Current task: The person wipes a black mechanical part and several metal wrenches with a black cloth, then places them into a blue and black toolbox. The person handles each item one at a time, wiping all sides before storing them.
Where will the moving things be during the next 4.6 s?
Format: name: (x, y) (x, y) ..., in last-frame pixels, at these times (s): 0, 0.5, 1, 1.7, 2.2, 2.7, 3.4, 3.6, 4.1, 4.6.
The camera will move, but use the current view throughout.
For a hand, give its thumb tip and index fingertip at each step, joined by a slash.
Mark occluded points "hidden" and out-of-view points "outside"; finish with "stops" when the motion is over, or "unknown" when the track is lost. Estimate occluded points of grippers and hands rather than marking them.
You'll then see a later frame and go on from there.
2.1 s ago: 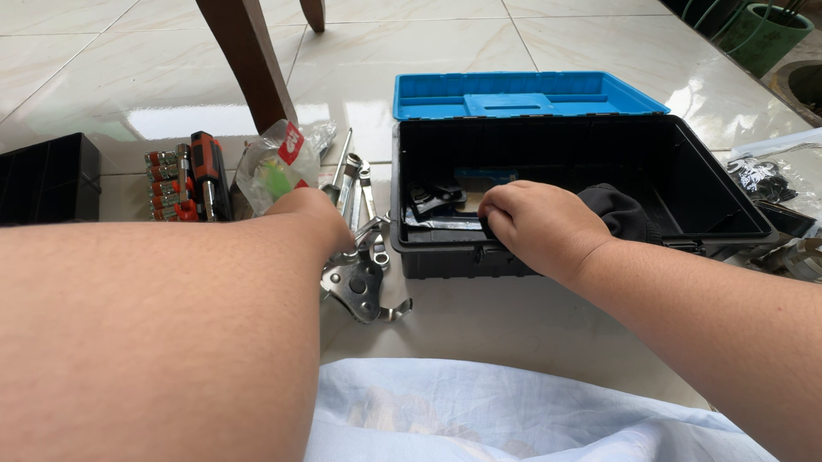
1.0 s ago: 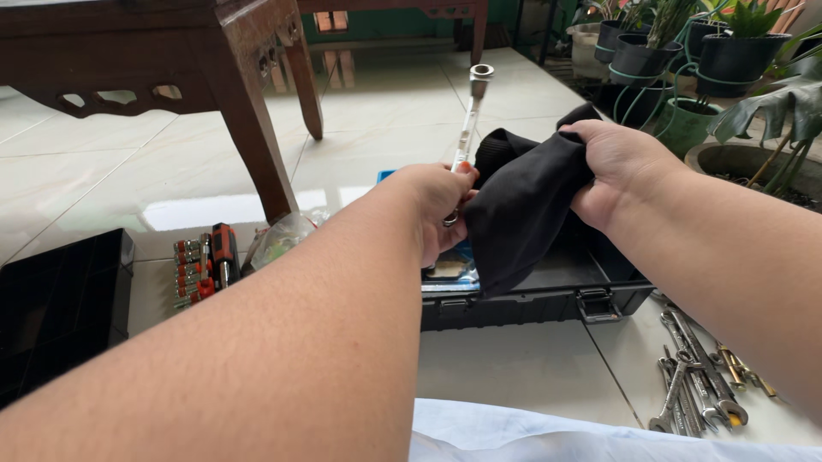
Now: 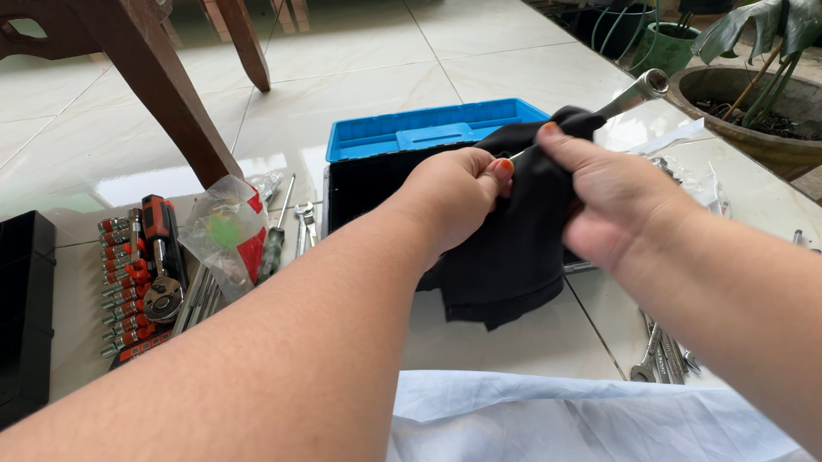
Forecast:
black cloth: (514, 237) (552, 206) (555, 224) (561, 213) (528, 244) (560, 298) (572, 310) (543, 297) (563, 295) (565, 292)
large silver ring wrench: (552, 144) (552, 148) (546, 168) (538, 159) (540, 183) (508, 175) (494, 191) (459, 187) (452, 167) (431, 160)
left hand: (510, 166)/(515, 191) (502, 169)/(506, 207) (501, 178)/(500, 219) (492, 167)/(482, 212) (505, 183)/(497, 227) (476, 123)/(472, 174) (478, 139)/(493, 157) (439, 141)/(454, 156) (409, 137)/(427, 143) (398, 133)/(415, 137)
right hand: (547, 126)/(532, 138) (587, 113)/(574, 124) (596, 131)/(580, 139) (609, 127)/(607, 133) (557, 163)/(541, 170) (493, 174)/(491, 200) (483, 191)/(497, 229) (487, 217)/(489, 239) (494, 174)/(505, 225) (524, 149)/(527, 193)

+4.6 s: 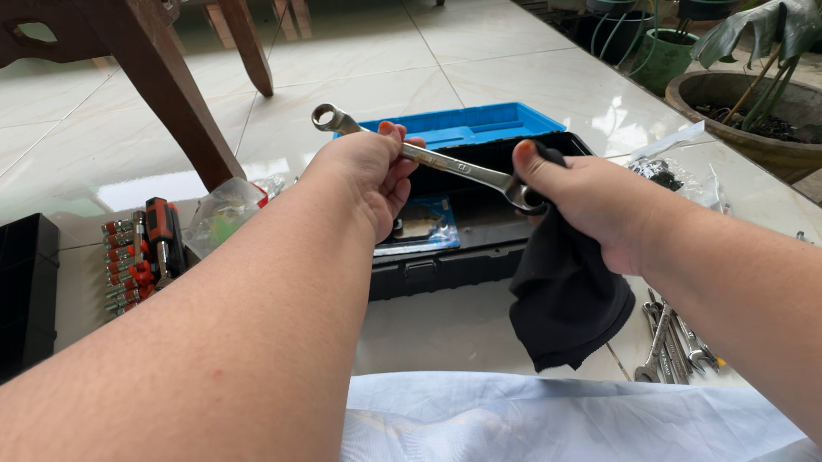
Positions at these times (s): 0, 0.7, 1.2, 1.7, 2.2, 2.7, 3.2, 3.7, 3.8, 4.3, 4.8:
black cloth: (565, 289) (521, 272) (518, 272) (553, 232) (532, 158) (563, 183) (559, 189) (558, 165) (579, 143) (535, 183) (526, 190)
large silver ring wrench: (430, 158) (476, 189) (467, 186) (441, 146) (464, 178) (474, 171) (500, 135) (547, 148) (559, 141) (528, 146) (535, 135)
left hand: (397, 130)/(414, 134) (471, 148)/(474, 162) (465, 141)/(460, 150) (436, 97)/(446, 103) (515, 98)/(520, 130) (528, 98)/(536, 114) (526, 104)/(537, 123) (537, 173)/(529, 196) (532, 178)/(536, 202) (490, 169)/(512, 189) (501, 154)/(495, 127)
right hand: (523, 146)/(527, 190) (489, 211)/(482, 230) (484, 213)/(480, 232) (541, 150)/(522, 167) (517, 48)/(506, 58) (549, 19)/(537, 57) (582, 43)/(567, 59) (582, 58)/(561, 63) (603, 46)/(584, 55) (579, 89)/(566, 98) (573, 83)/(550, 97)

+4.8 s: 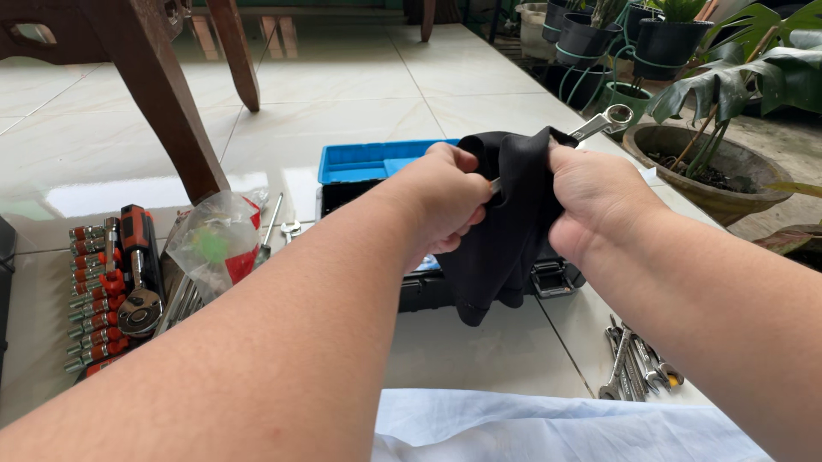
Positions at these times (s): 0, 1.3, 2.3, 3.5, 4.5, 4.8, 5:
black cloth: (503, 225) (509, 293) (537, 221) (483, 222) (475, 243) (483, 269) (472, 265)
large silver ring wrench: (514, 177) (461, 196) (406, 198) (473, 206) (466, 203) (432, 202) (414, 197)
left hand: (484, 192)/(478, 168) (454, 141)/(456, 160) (386, 137)/(399, 149) (451, 144)/(462, 161) (443, 140)/(445, 158) (405, 143)/(410, 154) (376, 138)/(384, 146)
right hand: (545, 135)/(526, 144) (439, 188)/(438, 221) (543, 102)/(526, 120) (460, 177)/(451, 198) (451, 203)/(451, 218) (453, 228)/(453, 242) (450, 246)/(450, 244)

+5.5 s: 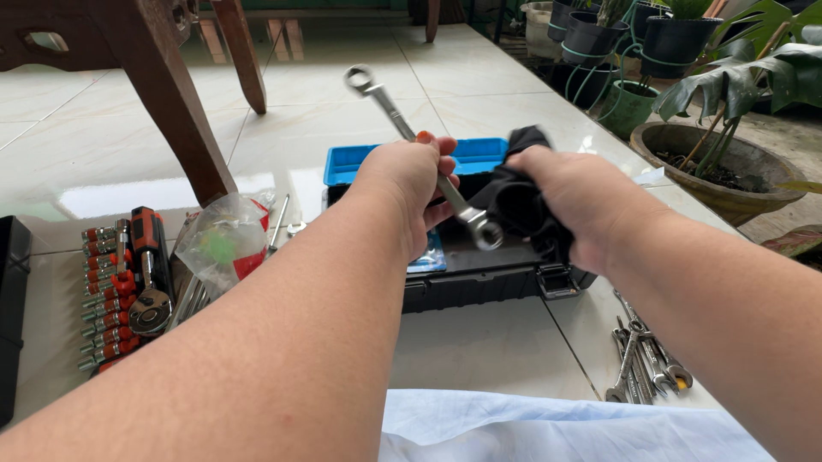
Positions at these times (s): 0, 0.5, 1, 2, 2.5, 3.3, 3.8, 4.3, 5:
black cloth: (524, 199) (598, 154) (594, 183) (518, 195) (569, 224) (548, 225) (522, 232) (455, 221) (442, 229)
large silver ring wrench: (424, 157) (498, 222) (536, 204) (495, 202) (467, 204) (445, 274) (502, 267) stops
slim silver ring wrench: hidden hidden hidden hidden hidden hidden hidden (259, 311) (292, 283)
left hand: (423, 143)/(451, 153) (517, 209)/(520, 252) (528, 225)/(534, 259) (499, 205)/(506, 233) (450, 210)/(452, 222) (418, 278)/(437, 282) (418, 274)/(423, 270) (263, 248)/(272, 239) (283, 289)/(273, 288)
right hand: (513, 152)/(502, 173) (586, 93)/(584, 118) (594, 132)/(585, 148) (506, 187)/(513, 188) (553, 189)/(552, 203) (539, 194)/(537, 204) (504, 211)/(511, 214) (433, 205)/(448, 204) (413, 217)/(430, 209)

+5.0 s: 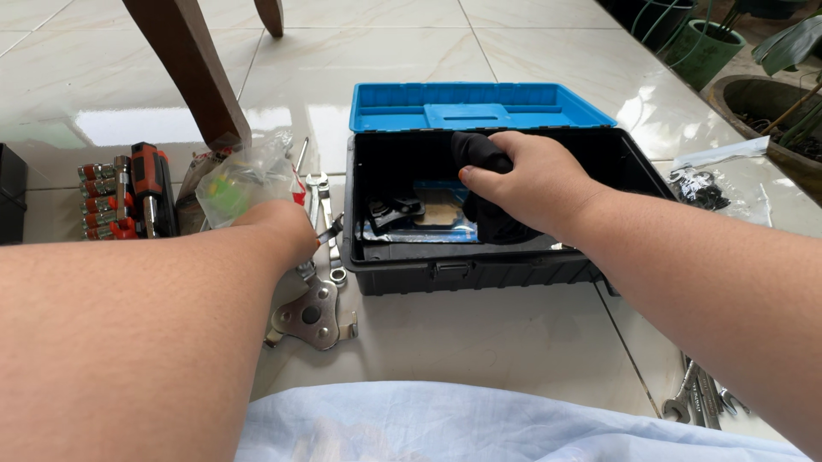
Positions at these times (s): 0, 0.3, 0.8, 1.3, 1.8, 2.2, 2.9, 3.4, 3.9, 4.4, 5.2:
black cloth: (491, 193) (513, 168) (618, 136) (594, 158) (590, 179) (643, 151) (593, 184) (676, 123) (694, 126) (687, 104) (593, 237)
slim silver ring wrench: (315, 241) (314, 127) (566, 152) (628, 100) (606, 125) (603, 143) (592, 142) (599, 103) (611, 119) (638, 121) (548, 171)
left hand: (305, 246)/(294, 244) (311, 126)/(305, 130) (607, 93)/(594, 127) (569, 163)/(557, 184) (578, 142)/(574, 180) (564, 150)/(564, 176) (545, 158)/(552, 176) (505, 127)/(516, 141) (518, 142)/(535, 159) (579, 148)/(594, 163) (500, 96)/(511, 109)
right hand: (460, 177)/(477, 167) (486, 140)/(506, 124) (617, 50)/(595, 83) (596, 81)/(591, 107) (588, 104)/(582, 127) (660, 78)/(660, 100) (588, 116)/(583, 137) (703, 67)/(680, 77) (713, 65)/(709, 67) (745, 12)/(709, 37) (543, 200)/(534, 197)

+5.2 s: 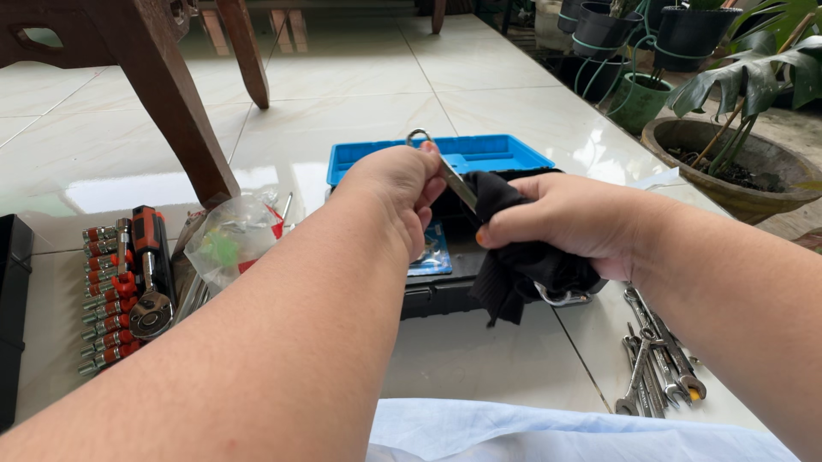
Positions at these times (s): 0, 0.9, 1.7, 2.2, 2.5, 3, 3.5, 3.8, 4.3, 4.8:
black cloth: (524, 257) (473, 221) (492, 220) (498, 252) (508, 232) (500, 227) (505, 223) (499, 226) (501, 232) (492, 216)
slim silver ring wrench: (473, 205) (480, 214) (444, 172) (436, 186) (462, 185) (497, 227) (506, 226) (489, 220) (452, 157) (458, 127)
left hand: (437, 148)/(445, 158) (415, 157)/(430, 159) (400, 123)/(426, 131) (385, 122)/(401, 122) (420, 110)/(447, 96) (453, 119)/(484, 130) (448, 132)/(475, 134) (441, 122)/(468, 123) (434, 76)/(452, 85) (452, 70)/(468, 69)
right hand: (478, 229)/(477, 228) (484, 229)/(491, 217) (486, 231)/(493, 210) (465, 238)/(462, 224) (468, 191)/(457, 202) (456, 189)/(456, 197) (455, 177)/(462, 195) (473, 179)/(453, 198) (466, 188)/(453, 197) (459, 168)/(447, 172)

